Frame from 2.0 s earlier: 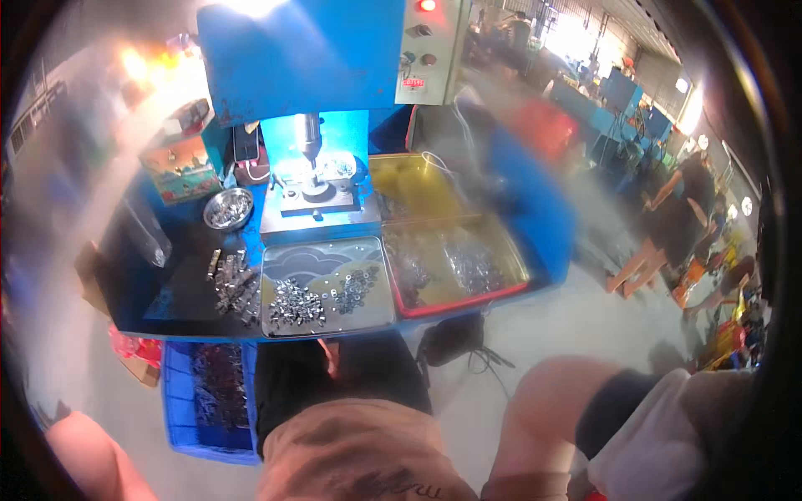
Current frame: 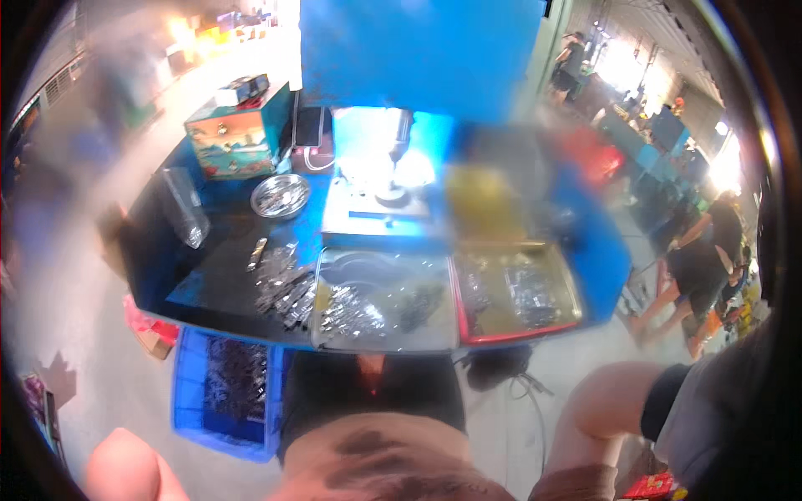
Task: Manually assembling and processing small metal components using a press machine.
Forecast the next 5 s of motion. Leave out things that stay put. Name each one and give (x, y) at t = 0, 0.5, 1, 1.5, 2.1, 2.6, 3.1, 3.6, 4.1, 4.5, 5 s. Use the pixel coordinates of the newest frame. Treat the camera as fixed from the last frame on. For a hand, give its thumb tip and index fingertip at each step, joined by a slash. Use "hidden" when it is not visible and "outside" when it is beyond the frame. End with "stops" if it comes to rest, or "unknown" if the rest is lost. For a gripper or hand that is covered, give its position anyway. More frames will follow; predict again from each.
handful of small shiny metal links: hidden hidden hidden hidden hidden hidden hidden hidden (287, 203) (294, 211) (277, 190)

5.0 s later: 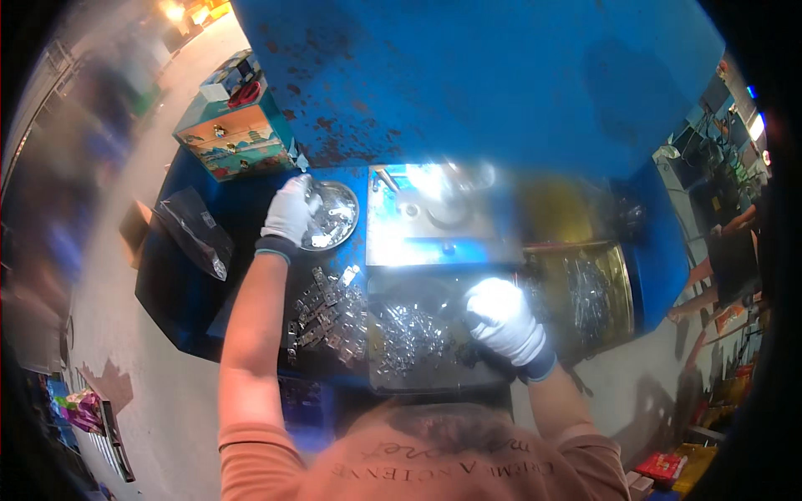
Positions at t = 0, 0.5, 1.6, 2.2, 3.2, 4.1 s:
flat metal latch plate: hidden hidden hidden hidden (366, 301) (439, 369)
handful of small shiny metal links: (308, 192) (432, 270) (421, 287) stops
left hand: (316, 199)/(310, 182) (442, 290)/(437, 285) (318, 220)/(319, 203) (404, 338)/(403, 294) (360, 315)/(361, 301) (433, 373)/(433, 358)
right hand: (471, 314)/(471, 309) (460, 320)/(463, 313) (458, 315)/(454, 304) (428, 349)/(434, 348) (443, 368)/(449, 365) (472, 385)/(465, 370)

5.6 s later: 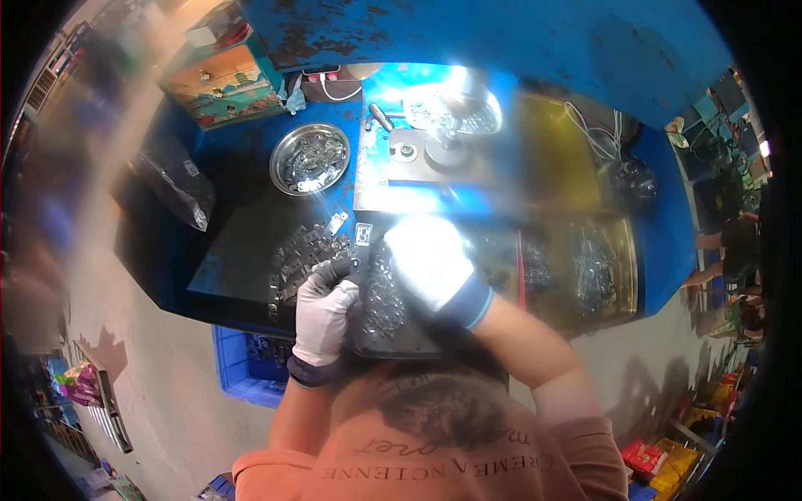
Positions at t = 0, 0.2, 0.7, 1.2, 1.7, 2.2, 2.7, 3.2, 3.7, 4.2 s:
flat metal latch plate: (361, 247) (368, 240) (439, 218) (455, 155) (450, 146) (452, 143) (448, 141) (449, 167) (421, 250) (379, 245)
left hand: (355, 280)/(354, 265) (366, 271)/(364, 256) (437, 253)/(438, 236) (437, 181)/(441, 177) (435, 150)/(434, 147) (436, 147)/(437, 145) (434, 148)/(432, 147) (432, 176)/(439, 170) (431, 286)/(441, 266) (398, 279)/(398, 252)
right hand: (401, 252)/(399, 246) (410, 248)/(408, 234) (451, 225)/(453, 230) (477, 164)/(470, 167) (484, 136)/(469, 140) (487, 130)/(467, 135) (486, 129)/(464, 135) (476, 160)/(465, 172) (445, 264)/(443, 253) (462, 319)/(462, 313)

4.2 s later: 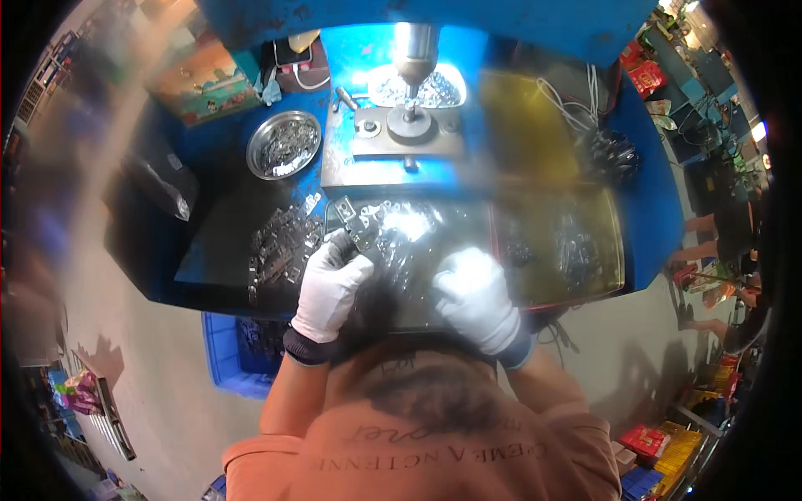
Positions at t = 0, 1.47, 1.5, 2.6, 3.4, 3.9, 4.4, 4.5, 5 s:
flat metal latch plate: (351, 223) (346, 231) (346, 231) (407, 223) (408, 191) (403, 200) (381, 195) (372, 175) (398, 98)
left hand: (371, 256)/(371, 229) (374, 247)/(375, 240) (375, 248)/(375, 241) (429, 250)/(431, 247) (429, 212)/(434, 208) (428, 228)/(435, 214) (405, 220)/(407, 214) (393, 199)/(395, 192) (393, 104)/(397, 104)
right hand: (440, 297)/(440, 291) (453, 270)/(452, 256) (448, 270)/(447, 258) (517, 173)/(513, 161) (467, 225)/(464, 210) (456, 247)/(461, 239) (443, 233)/(441, 205) (450, 187)/(461, 152) (440, 97)/(436, 89)

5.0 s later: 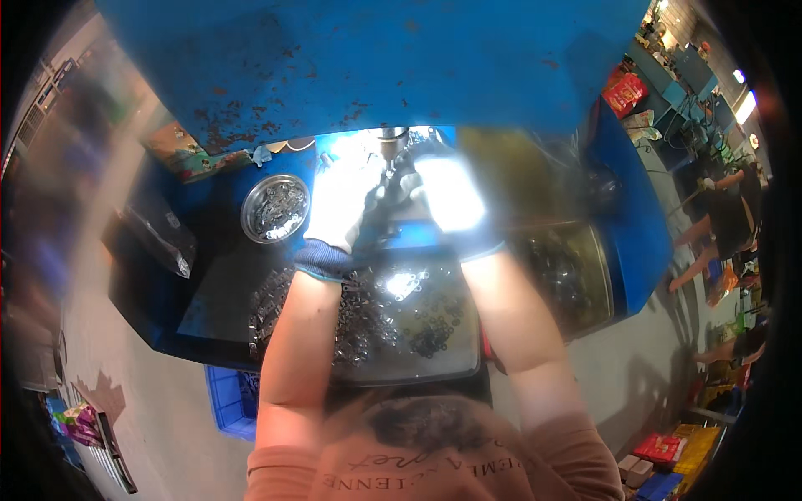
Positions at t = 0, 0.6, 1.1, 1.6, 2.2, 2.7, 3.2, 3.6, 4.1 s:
flat metal latch plate: (382, 163) (391, 169) (393, 174) (325, 243) (363, 268) (328, 290) (386, 306) (376, 310) (357, 320)
left hand: (378, 169)/(382, 168) (380, 172)/(382, 176) (375, 159)/(382, 170) (326, 259)/(338, 250) (395, 288)/(389, 269) (362, 304)/(356, 292) (401, 327)/(403, 310) (388, 323)/(393, 314) (368, 344)/(372, 334)
right hand: (422, 160)/(419, 151) (424, 155)/(426, 154) (423, 161)/(420, 157) (405, 304)/(395, 287) (406, 298)/(404, 283) (410, 349)/(410, 339) (430, 320)/(412, 310) (425, 327)/(412, 309) (417, 337)/(414, 328)

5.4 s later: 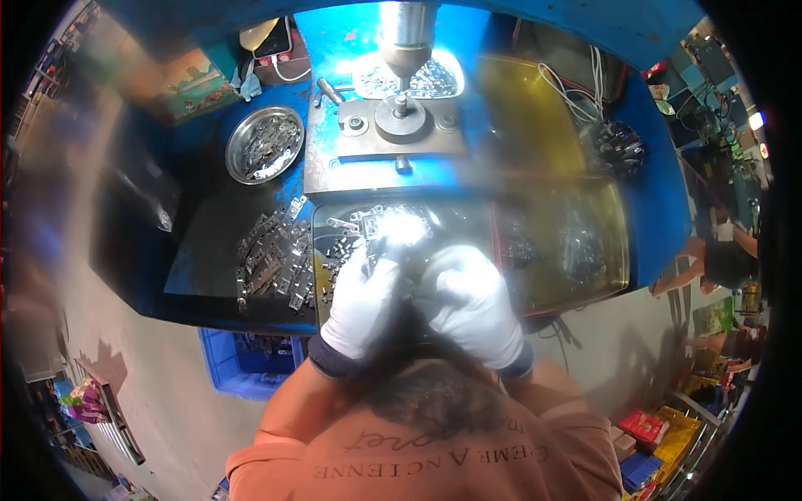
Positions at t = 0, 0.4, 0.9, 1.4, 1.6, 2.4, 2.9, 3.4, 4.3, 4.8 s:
flat metal latch plate: (372, 244) (374, 244) (390, 232) (390, 224) (392, 222) (387, 222) (389, 226) (390, 245) (386, 258) (391, 134)
narrow metal lever strip: hidden (447, 294) (478, 267) (478, 267) (478, 267) (466, 268) (464, 270) (425, 293) (411, 304) (391, 164)
left hand: (397, 253)/(402, 241) (395, 266)/(393, 240) (414, 257)/(419, 237) (417, 239)/(417, 235) (418, 235)/(419, 231) (416, 237)/(420, 225) (425, 247)/(425, 229) (420, 269)/(420, 246) (418, 268)/(418, 258) (393, 125)/(402, 111)
right hand: (420, 305)/(429, 294) (423, 308)/(429, 302) (492, 255)/(502, 249) (520, 239)/(523, 232) (464, 272)/(467, 266) (440, 271)/(438, 280) (432, 294)/(446, 295) (439, 294)/(423, 239) (432, 299)/(430, 262) (446, 140)/(438, 143)

